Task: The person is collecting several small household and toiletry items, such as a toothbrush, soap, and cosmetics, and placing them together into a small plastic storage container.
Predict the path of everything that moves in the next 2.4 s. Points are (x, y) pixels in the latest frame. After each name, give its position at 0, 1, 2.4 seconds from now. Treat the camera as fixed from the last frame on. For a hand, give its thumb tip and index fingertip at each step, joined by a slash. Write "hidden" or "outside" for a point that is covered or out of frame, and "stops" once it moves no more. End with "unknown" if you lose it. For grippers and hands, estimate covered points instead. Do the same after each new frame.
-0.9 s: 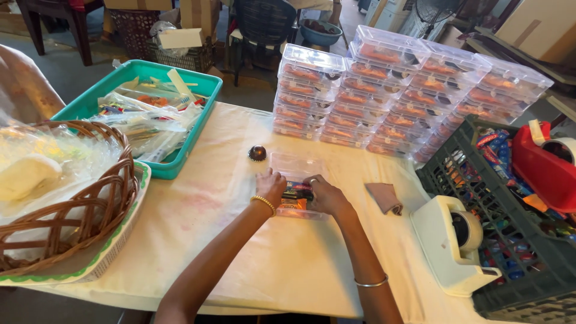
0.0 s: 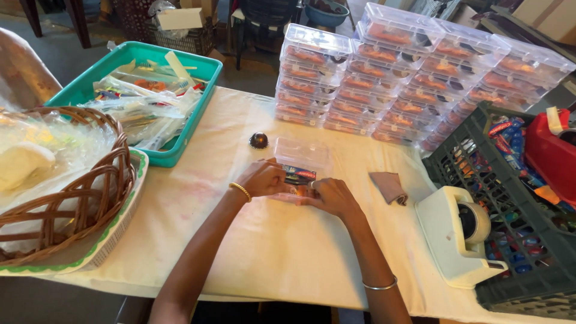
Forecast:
small dark round ridged item: (259, 140) (263, 145) (318, 191)
left hand: (291, 190)/(275, 183) (271, 161)/(268, 143) (319, 202)/(321, 183)
right hand: (299, 202)/(315, 195) (299, 188)/(309, 184) (329, 171)/(339, 156)

